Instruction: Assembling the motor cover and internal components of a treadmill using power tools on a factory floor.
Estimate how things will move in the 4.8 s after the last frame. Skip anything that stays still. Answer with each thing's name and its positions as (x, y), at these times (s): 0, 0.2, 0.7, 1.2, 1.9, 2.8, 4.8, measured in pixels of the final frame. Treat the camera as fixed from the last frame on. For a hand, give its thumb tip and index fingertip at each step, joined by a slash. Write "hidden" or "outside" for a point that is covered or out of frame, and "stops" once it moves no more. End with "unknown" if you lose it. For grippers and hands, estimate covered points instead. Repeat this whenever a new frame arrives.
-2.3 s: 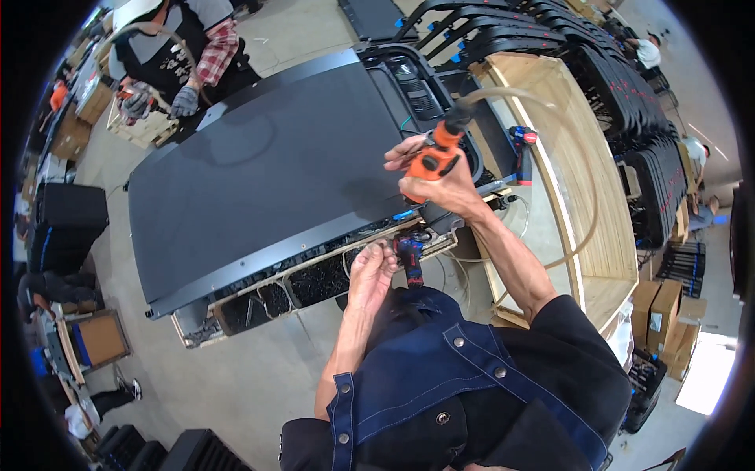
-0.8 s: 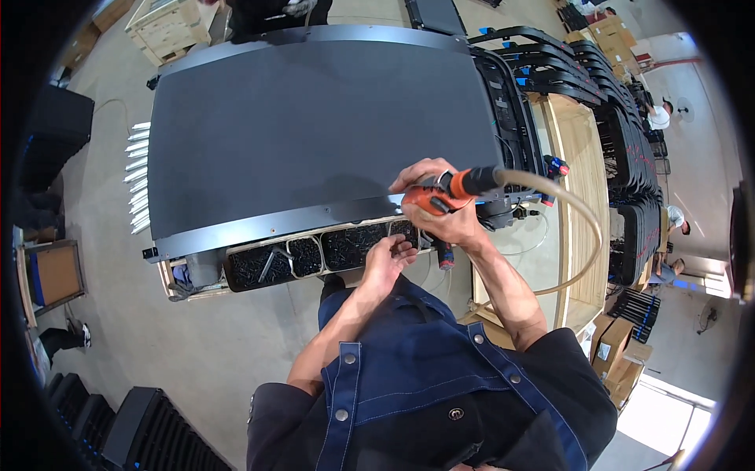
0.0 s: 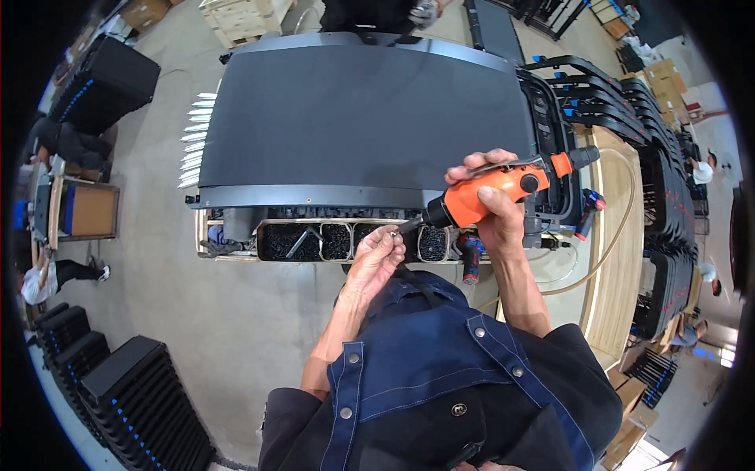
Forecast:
orange pneumatic screwdriver: (495, 192) (495, 193) (418, 184) (290, 171) (287, 171) (298, 176) (504, 278)
left hand: (386, 236)/(395, 228) (384, 235)/(391, 229) (334, 217)/(344, 213) (317, 218)/(332, 220) (298, 236)/(308, 229) (269, 240)/(269, 231) (371, 244)/(371, 244)
right hand: (483, 191)/(491, 155) (487, 192)/(490, 161) (399, 184)/(408, 152) (280, 196)/(269, 172) (280, 192)/(274, 164) (293, 166)/(307, 145) (501, 268)/(508, 272)

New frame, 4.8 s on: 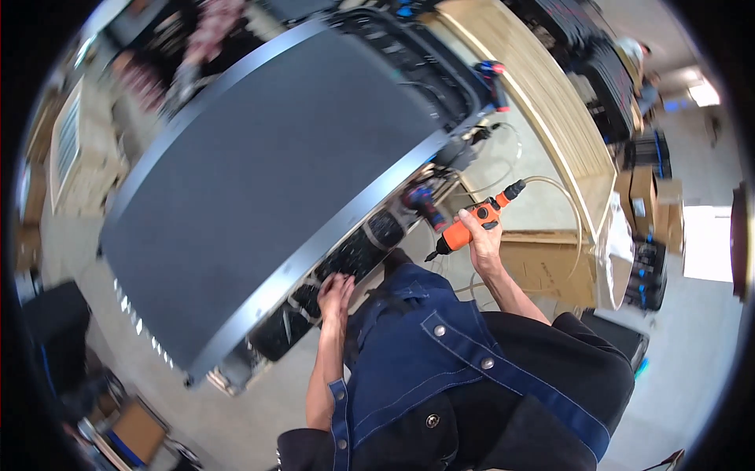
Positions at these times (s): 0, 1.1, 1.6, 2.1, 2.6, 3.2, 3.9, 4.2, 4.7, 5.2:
orange pneumatic screwdriver: (470, 224) (460, 159) stops
steel roller with black pulley: hidden (538, 143) (538, 143) (527, 142) (564, 115) (619, 63) (519, 62) (532, 95) (531, 135) (505, 104)
black rubber drive belt: hidden hidden hidden hidden hidden hidden (422, 85) (499, 68) (524, 117) (478, 60)
left hand: (339, 276)/(339, 273) (512, 184)/(506, 183) (548, 129)/(545, 122) (540, 134)/(538, 129) (554, 118)/(549, 119) (576, 79)/(531, 58) (493, 122)/(482, 129) (505, 115)/(476, 114) (505, 137)/(474, 132) (478, 72)/(441, 75)
right hand: (460, 216)/(469, 212) (521, 193)/(514, 188) (517, 169)/(515, 174) (499, 164)/(499, 171) (559, 150)/(560, 156) (492, 120)/(485, 125) (426, 100)/(419, 97) (492, 71)/(483, 73) (519, 131)/(514, 127) (470, 92)/(448, 60)

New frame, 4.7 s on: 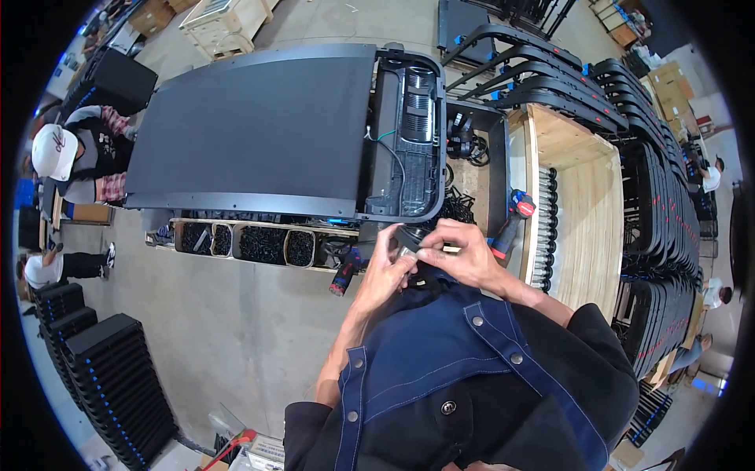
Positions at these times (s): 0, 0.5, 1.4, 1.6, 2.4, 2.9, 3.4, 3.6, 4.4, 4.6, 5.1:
steel roller with black pulley: (401, 261) (332, 187) (340, 20) (318, 27) (356, 78) (384, 86) (398, 90) (402, 90) hidden hidden hidden
black rubber drive belt: (415, 238) (415, 147) (354, 27) (355, 42) (357, 43) (392, 54) (400, 52) stops
long black bolt: hidden hidden hidden hidden hidden hidden hidden hidden (451, 194) (436, 205) (396, 200)
left hand: (415, 253)/(400, 225) (430, 163)/(402, 146) (357, 55)/(353, 36) (303, 130)/(292, 123) (344, 230)/(341, 232) (377, 221)/(369, 221) (381, 209)/(362, 208) (378, 212)/(364, 213) (365, 200)/(384, 184) (375, 197)/(388, 195) (362, 196)/(378, 197)
right hand: (425, 256)/(426, 249) (405, 177)/(407, 132) (337, 20)/(346, 27) (313, 39)/(321, 50) (356, 40)/(368, 52) (401, 52)/(409, 67) (400, 47)/(407, 55) (444, 88)/(447, 88) (462, 196)/(458, 194) (448, 209)/(450, 204) (407, 213)/(408, 213)

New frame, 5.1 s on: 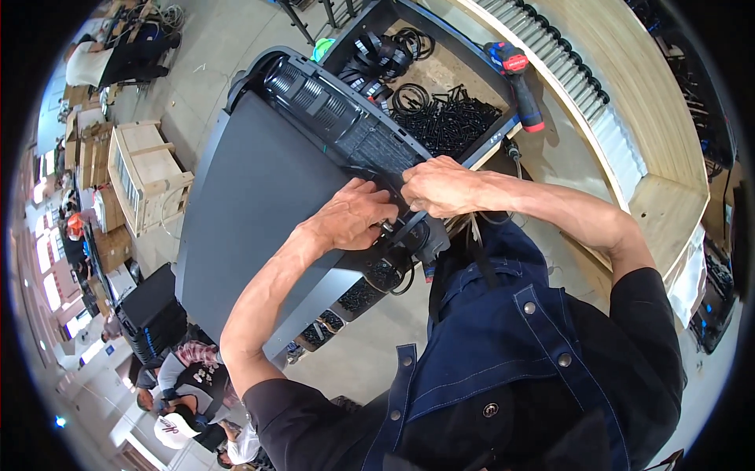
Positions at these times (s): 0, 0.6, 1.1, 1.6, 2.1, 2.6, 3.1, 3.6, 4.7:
blue cordless drill with long bit: (513, 73) (513, 73) (513, 73) (557, 135) (526, 166) (510, 144) (490, 136) (488, 126) (513, 60)
left hand: (372, 232)/(384, 218) (384, 227)/(385, 218) (385, 229)/(382, 224) (385, 236)/(383, 230) (385, 234)/(384, 227) (382, 236)/(384, 225) (384, 203)/(374, 169) (311, 262)/(290, 260) (337, 256)/(304, 254)
right hand: (421, 204)/(422, 201) (422, 218)/(414, 211) (519, 99)/(534, 82) (538, 161)/(535, 134) (523, 202)/(512, 177) (518, 179)/(509, 164) (506, 168)/(492, 159) (506, 155)/(495, 144) (499, 159)/(506, 134)

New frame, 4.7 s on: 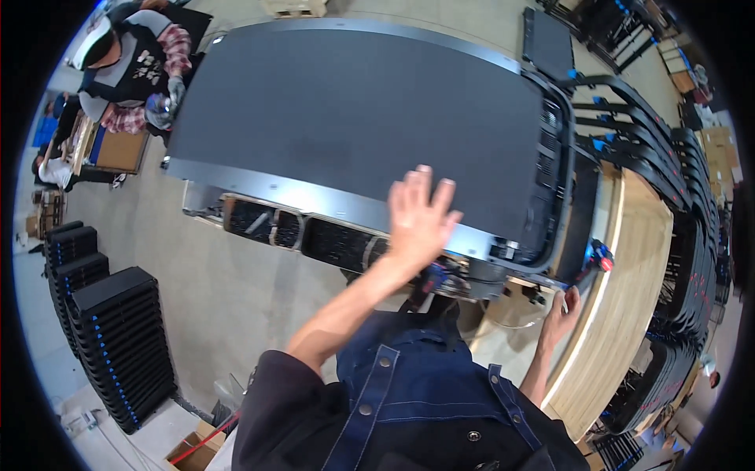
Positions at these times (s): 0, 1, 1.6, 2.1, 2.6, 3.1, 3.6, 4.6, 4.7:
treadmill deck with black belt: (372, 130) (347, 138) (338, 136) (338, 114) (329, 122) (384, 77) (413, 136) (396, 133) (396, 133)
left hand: (456, 215)/(446, 182) (255, 169)/(258, 148) (260, 179)/(260, 159) (269, 212)/(262, 168) (214, 207)/(225, 185) outside (328, 4)/(308, 12) (274, 142)/(273, 120) (270, 147)/(269, 127)
right hand: (558, 292)/(571, 286) (408, 211)/(403, 211) (427, 232)/(420, 228) (393, 158)/(387, 151) (433, 238)/(434, 233) (435, 159)/(433, 149) (390, 342)/(389, 333) (396, 281)/(410, 265) (397, 289)/(411, 273)

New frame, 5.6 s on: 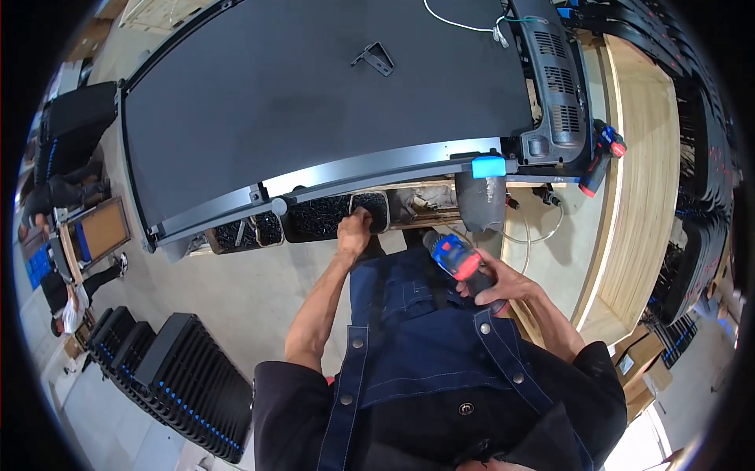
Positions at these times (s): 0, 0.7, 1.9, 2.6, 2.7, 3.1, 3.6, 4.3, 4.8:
blue cordless drill with short bit: (460, 261) (466, 229) (517, 192) (535, 209) (536, 210) (538, 212) (509, 167) (503, 157) (502, 156)
small black metal bracket: (380, 57) (380, 57) (382, 84) (404, 143) (409, 151) (433, 156) (444, 144) (450, 145) (456, 144)
left hand: (367, 221)/(366, 218) (358, 218)/(372, 213) (371, 92)/(358, 95) (397, 135)/(388, 130) (405, 152)/(393, 149) (425, 147)/(425, 143) (439, 137)/(441, 129) (442, 140)/(443, 130) (447, 135)/(450, 130)
right hand: (474, 298)/(458, 260) (458, 270)/(454, 232) (501, 223)/(505, 196) (517, 240)/(526, 204) (517, 240)/(526, 205) (521, 239)/(529, 205) (536, 206)/(538, 191) (530, 188)/(526, 167) (524, 179)/(518, 159)

